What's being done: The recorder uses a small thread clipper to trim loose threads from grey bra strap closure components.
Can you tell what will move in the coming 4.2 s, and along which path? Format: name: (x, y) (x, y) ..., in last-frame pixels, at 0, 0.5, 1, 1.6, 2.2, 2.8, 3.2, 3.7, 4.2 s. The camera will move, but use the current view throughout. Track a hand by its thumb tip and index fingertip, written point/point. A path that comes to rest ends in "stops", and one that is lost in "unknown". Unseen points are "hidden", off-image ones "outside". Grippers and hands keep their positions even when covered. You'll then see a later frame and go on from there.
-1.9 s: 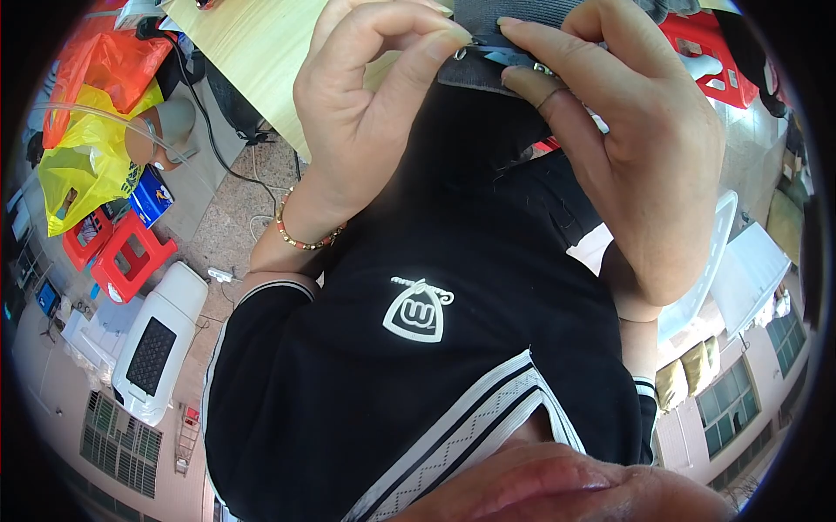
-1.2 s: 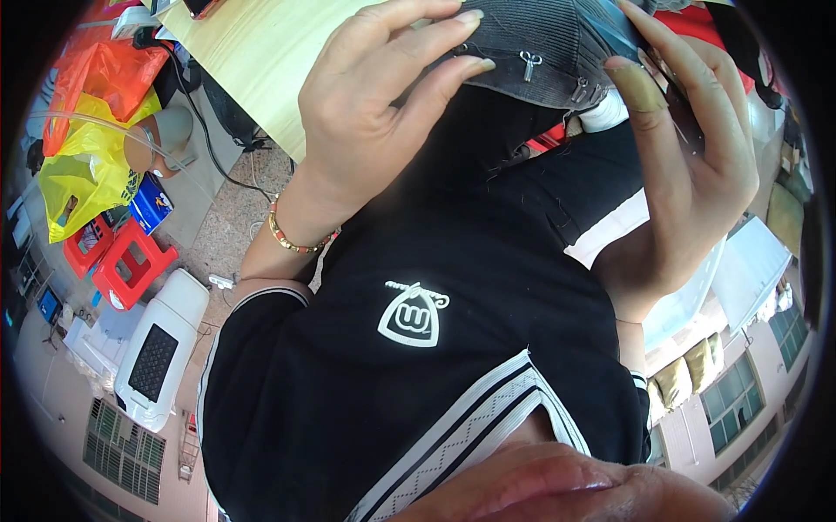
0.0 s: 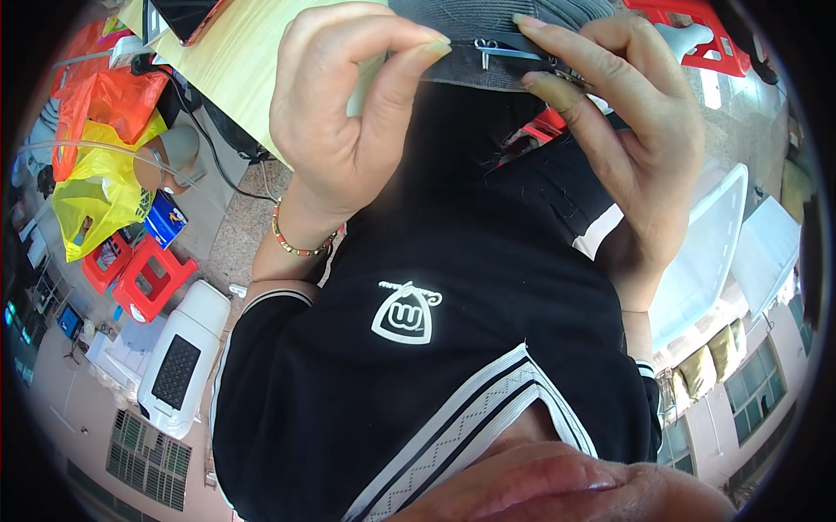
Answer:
metal thread clipper: (549, 61) (562, 97) (569, 119) (628, 112) (639, 116) (608, 104) (622, 121) (598, 73) (583, 90)
grey ribbed garment with hook closure strip: (477, 29) (539, 44) (578, 47) (606, 40) (658, 32) (620, 12) (609, 2) (646, 16) (658, 58)
left hand: (416, 50)/(408, 32) (490, 98)/(468, 78) (494, 66)/(519, 56) (520, 47)/(537, 39) (558, 17)/(550, 9) (560, 17)/(543, 7) outside outside (673, 38)/(654, 11)
right hand: (536, 97)/(526, 29) (654, 83)/(651, 35) (528, 119)/(543, 88) (589, 85)/(605, 57) (622, 75)/(650, 87) (611, 83)/(620, 55) (613, 118)/(624, 106) (599, 80)/(600, 67) (575, 80)/(575, 85)

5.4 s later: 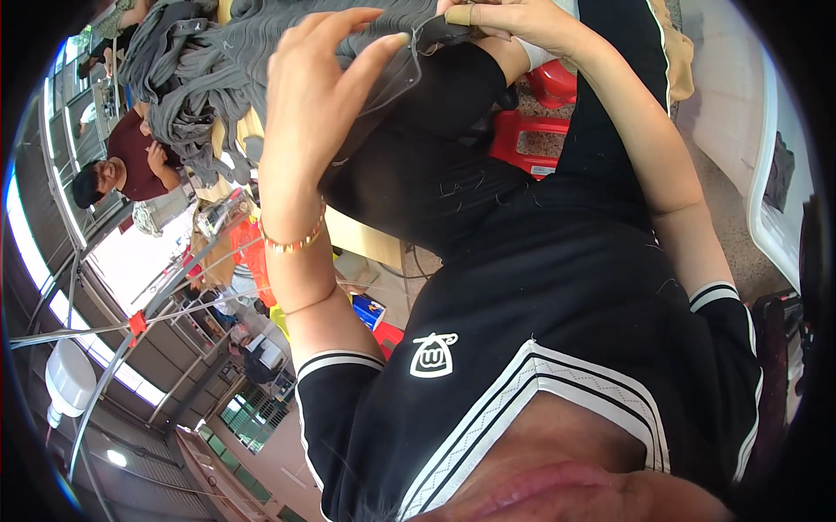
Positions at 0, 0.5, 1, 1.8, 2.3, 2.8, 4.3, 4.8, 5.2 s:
metal thread clipper: (496, 30) hidden hidden (514, 9) (515, 7) (522, 3) outside outside outside
grey ribbed garment with hook closure strip: (372, 46) (357, 11) (373, 30) (322, 19) outside outside outside outside outside
left hand: (383, 39)/(369, 16) (411, 21)/(411, 14) (355, 0)/(363, 2) (455, 38)/(455, 23) (369, 39)/(368, 14) (410, 32)/(429, 10) outside outside outside
right hand: (445, 18)/(441, 20) outside outside outside outside outside/(454, 7) outside outside outside

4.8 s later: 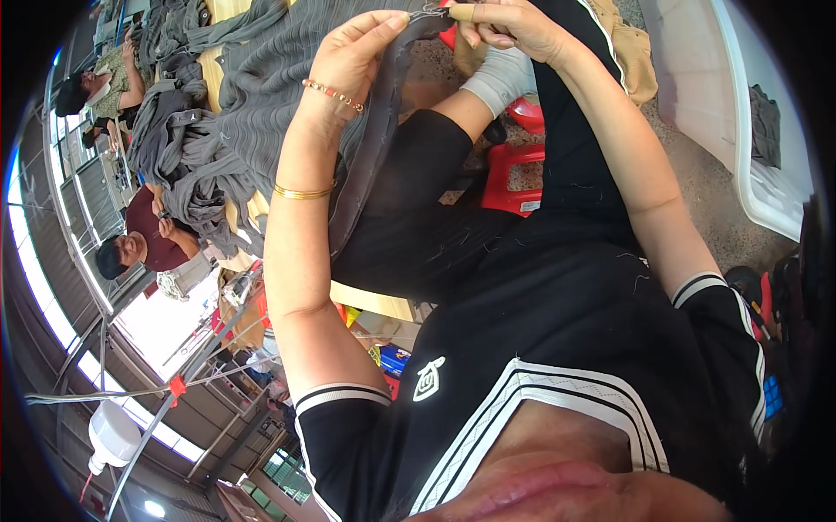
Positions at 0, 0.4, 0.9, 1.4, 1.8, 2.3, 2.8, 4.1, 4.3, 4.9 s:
grey ribbed garment with hook closure strip: (281, 85) (276, 89) (281, 88) (280, 92) (280, 83) (281, 85) (290, 88) (295, 87) stops
left hand: (392, 21)/(409, 14) (361, 15)/(371, 17) (401, 15)/(409, 8) (402, 23)/(409, 26) (393, 6)/(398, 3) (381, 7)/(386, 12) (441, 24)/(441, 24) (448, 32)/(444, 25) (421, 22)/(419, 16) (442, 28)/(435, 18)
right hand: (454, 7)/(452, 22) (465, 1)/(470, 14) (468, 9)/(465, 14) (468, 11)/(464, 14) (473, 13)/(473, 15) (468, 15)/(468, 19) (465, 20)/(468, 29) stops

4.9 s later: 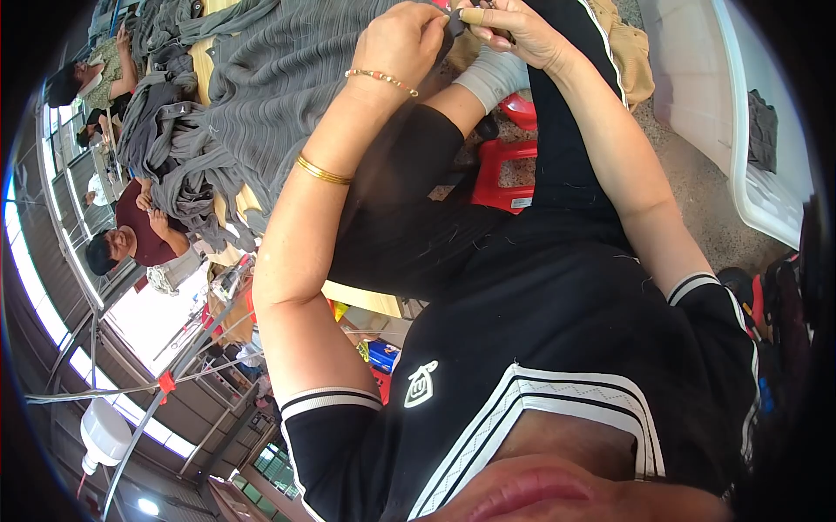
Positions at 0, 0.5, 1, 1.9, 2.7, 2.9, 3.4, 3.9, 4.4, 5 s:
metal thread clipper: (489, 16) (486, 17) (470, 8) hidden outside outside outside outside outside (473, 13)
grey ribbed garment with hook closure strip: (287, 81) (288, 83) (311, 107) (313, 102) (292, 100) (288, 97) (291, 99) (295, 107) (296, 106) (299, 219)
left hand: (440, 19)/(433, 9) (442, 22)/(440, 22) (366, 34)/(383, 24) (389, 38)/(392, 38) outside outside outside/(456, 2) (442, 1)/(454, 7) (448, 1)/(459, 11) (269, 216)/(250, 188)
right hand: (463, 12)/(469, 23) (461, 15)/(468, 26) (452, 32)/(446, 26) outside outside outside (479, 7)/outside (477, 8)/outside (475, 8)/outside (460, 46)/(436, 17)

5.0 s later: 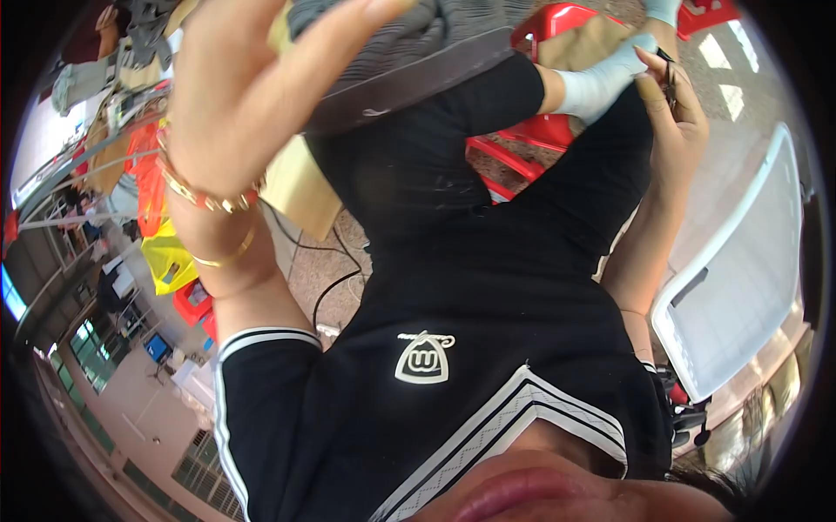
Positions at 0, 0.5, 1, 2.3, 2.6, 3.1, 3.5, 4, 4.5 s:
metal thread clipper: (669, 81) (493, 89) (483, 114) (506, 144) (488, 132) (428, 86) (347, 99) (345, 105) (336, 63)
grey ribbed garment with hook closure strip: (405, 46) (344, 80) (340, 89) (350, 103) (345, 104) (341, 98) (275, 141) (295, 133) (284, 145)
left hand: (372, 5)/outside (326, 138)/(304, 100) (330, 130)/(309, 93) (336, 143)/(318, 115) (309, 139)/(311, 113) (335, 129)/(329, 120) (284, 165)/(278, 160) (283, 153)/(285, 143) (267, 163)/(260, 155)
right hand: (633, 78)/(641, 49) (454, 115)/(438, 50) (441, 108)/(417, 98) (480, 158)/(482, 84) (467, 155)/(467, 66) (430, 114)/(399, 63) (366, 119)/(320, 92) (365, 120)/(321, 91) (350, 89)/(306, 52)

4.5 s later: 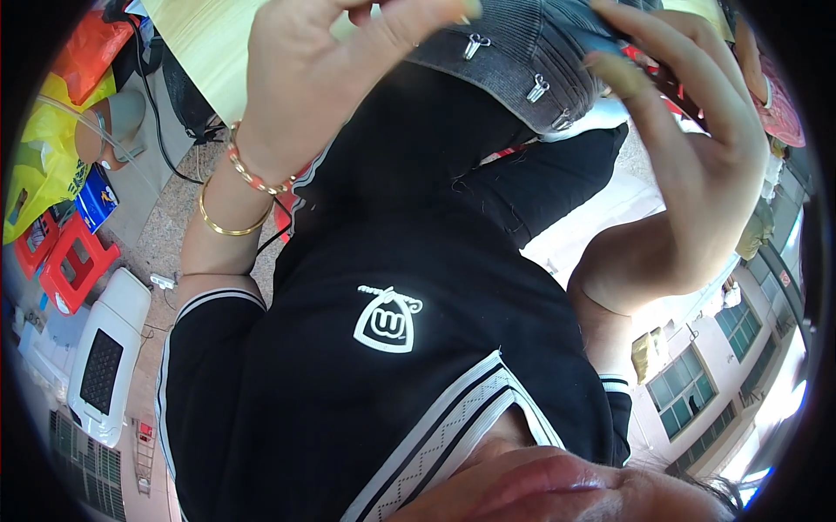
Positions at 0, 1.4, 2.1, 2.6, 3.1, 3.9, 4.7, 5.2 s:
metal thread clipper: (636, 57) (557, 96) (611, 137) (591, 137) (584, 137) (583, 138) (570, 119) hidden
grey ribbed garment with hook closure strip: (522, 42) (540, 63) (566, 81) (573, 75) (571, 66) (565, 66) (574, 72) (549, 62)
left hand: (411, 20)/(421, 2) (481, 61)/(494, 48) (494, 87)/(545, 53) (516, 72)/(537, 65) (513, 70)/(536, 60) (512, 72)/(529, 65) (523, 86)/(533, 79) (460, 57)/(462, 12)
right hand: (595, 64)/(608, 4) (549, 112)/(568, 71) (584, 140)/(614, 103) (564, 145)/(601, 104) (558, 143)/(596, 105) (554, 144)/(595, 106) (551, 132)/(586, 106) (589, 82)/(595, 61)

